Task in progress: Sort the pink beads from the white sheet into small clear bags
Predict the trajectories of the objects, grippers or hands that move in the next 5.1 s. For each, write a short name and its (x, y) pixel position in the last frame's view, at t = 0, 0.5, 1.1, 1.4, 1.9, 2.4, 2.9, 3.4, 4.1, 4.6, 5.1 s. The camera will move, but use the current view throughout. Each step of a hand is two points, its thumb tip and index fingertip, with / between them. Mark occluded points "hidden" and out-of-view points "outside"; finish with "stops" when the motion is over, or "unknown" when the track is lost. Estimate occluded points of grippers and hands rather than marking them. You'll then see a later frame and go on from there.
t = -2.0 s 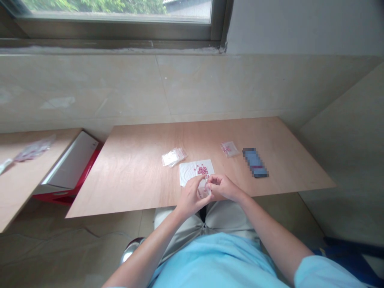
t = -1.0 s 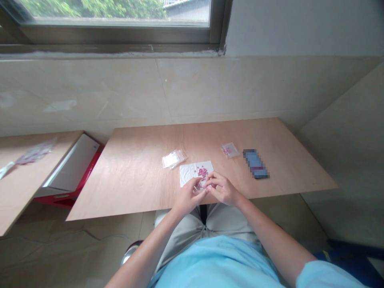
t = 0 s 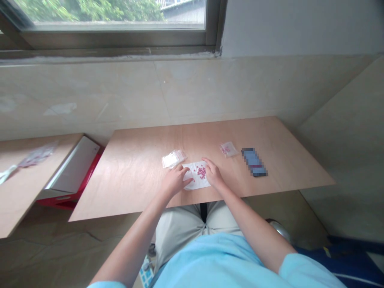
small clear plastic bag: (187, 174) (191, 171) (192, 173) (189, 172) (190, 173) (192, 172) (180, 162) (175, 157) (181, 156) (180, 156) hidden
left hand: (191, 179)/(189, 172) (193, 180)/(191, 171) (192, 181)/(190, 170) (191, 178)/(188, 167) (190, 180)/(187, 171) (189, 178)/(191, 170) (178, 158)/(186, 160) (172, 151)/(174, 148) (178, 159)/(179, 149) (180, 159)/(174, 147) (179, 166)/(181, 163)
right hand: (207, 166)/(202, 159) (201, 171)/(195, 163) (198, 175)/(194, 165) (198, 174)/(194, 164) (199, 173)/(194, 166) (199, 173)/(193, 166) (199, 172)/(195, 165) (199, 173)/(194, 166) (220, 150)/(216, 144) (227, 145)/(224, 143) (225, 141)/(223, 143)

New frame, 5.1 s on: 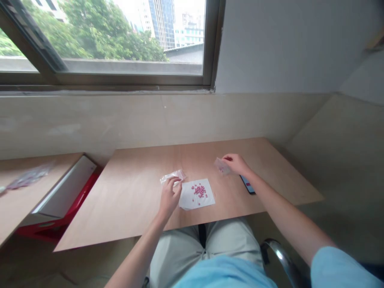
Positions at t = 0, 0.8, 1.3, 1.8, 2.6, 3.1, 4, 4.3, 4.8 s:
small clear plastic bag: (221, 165) (203, 213) (202, 210) (203, 211) (204, 210) (202, 210) (206, 200) stops
left hand: (181, 184)/(183, 181) (205, 208)/(203, 219) (203, 205)/(204, 216) (204, 213)/(202, 223) (214, 220)/(207, 197) (209, 211)/(206, 203) (208, 209)/(207, 199) (205, 203)/(210, 202) (202, 201)/(206, 203)
right hand: (223, 160)/(222, 162) (204, 218)/(203, 210) (205, 210)/(205, 205) (205, 211)/(207, 209) (208, 208)/(210, 205) (210, 206)/(207, 208) (214, 196)/(214, 200) stops

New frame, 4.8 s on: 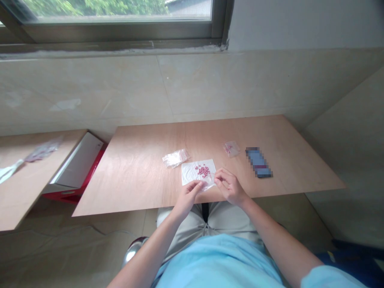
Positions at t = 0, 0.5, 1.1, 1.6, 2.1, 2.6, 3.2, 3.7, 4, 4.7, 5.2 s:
small clear plastic bag: (208, 184) (207, 188) (202, 190) (194, 180) (191, 172) (195, 170) (190, 166) (175, 155) (179, 155) (178, 156) (181, 154)
left hand: (203, 184)/(207, 185) (204, 185)/(205, 187) (207, 191)/(208, 181) (194, 176)/(198, 178) (197, 174)/(193, 171) (198, 177)/(195, 171) (188, 169)/(191, 162) (170, 155)/(173, 155) (177, 152)/(178, 151) (179, 157)/(174, 150) (178, 158)/(177, 159)
right hand: (216, 181)/(217, 185) (216, 181)/(217, 185) (210, 189)/(209, 192) (218, 174)/(216, 174) (209, 166)/(204, 160) (202, 176)/(197, 164) (202, 175)/(198, 163) (202, 175)/(197, 164) (202, 175)/(196, 165) (210, 163)/(206, 153) (227, 146)/(226, 143)

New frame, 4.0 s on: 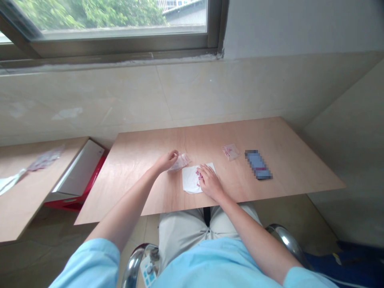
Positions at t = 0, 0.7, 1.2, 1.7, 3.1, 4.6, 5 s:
small clear plastic bag: hidden hidden (226, 148) (229, 150) (206, 194) stops
left hand: (178, 156)/(179, 156) (180, 162)/(175, 155) (179, 162)/(178, 164) (183, 170)/(185, 167) (208, 194)/(204, 199) stops
right hand: (203, 179)/(197, 169) (211, 166)/(207, 157) (227, 150)/(226, 147) (231, 146)/(230, 147) (205, 197)/(209, 197) (205, 193)/(208, 200) (206, 191)/(207, 200)

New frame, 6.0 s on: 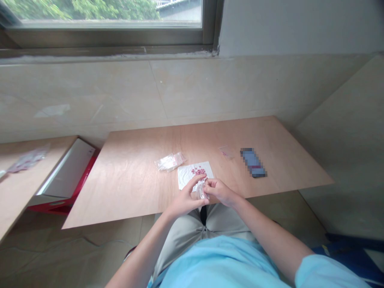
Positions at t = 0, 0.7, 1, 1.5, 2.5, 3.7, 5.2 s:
small clear plastic bag: (200, 190) (200, 189) (198, 187) (198, 187) (184, 178) (191, 172) (193, 174)
left hand: (208, 201)/(206, 178) (206, 191)/(205, 181) (203, 187)/(204, 184) (203, 188)/(202, 188) (188, 181)/(187, 172) (185, 174)/(189, 171) (191, 179)/(193, 171)
right hand: (202, 190)/(209, 192) (204, 182)/(209, 185) (205, 183)/(202, 184) (203, 185)/(202, 187) (209, 174)/(205, 166) (200, 177)/(198, 165) (195, 182)/(195, 169)

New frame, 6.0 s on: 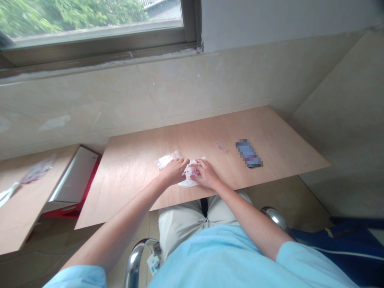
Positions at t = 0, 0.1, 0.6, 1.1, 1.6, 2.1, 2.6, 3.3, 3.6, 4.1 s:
small clear plastic bag: (188, 170) (187, 170) (184, 169) (183, 169) (180, 170) (190, 176) stops
left hand: (183, 174)/(188, 166) (183, 175)/(188, 166) (184, 176)/(187, 162) (180, 167)/(181, 160) (177, 170)/(173, 163) (185, 175)/(184, 175) (184, 175)/(185, 179) (178, 173)/(180, 174) (196, 184)/(191, 175) (190, 182)/(190, 177)
right hand: (192, 177)/(191, 166) (192, 177)/(191, 166) (192, 178)/(191, 166) (191, 178)/(192, 162) (201, 166)/(201, 160) (195, 173)/(196, 171) (195, 170)/(196, 172) (198, 167)/(197, 170) (195, 169)/(195, 173) (197, 169)/(196, 173)

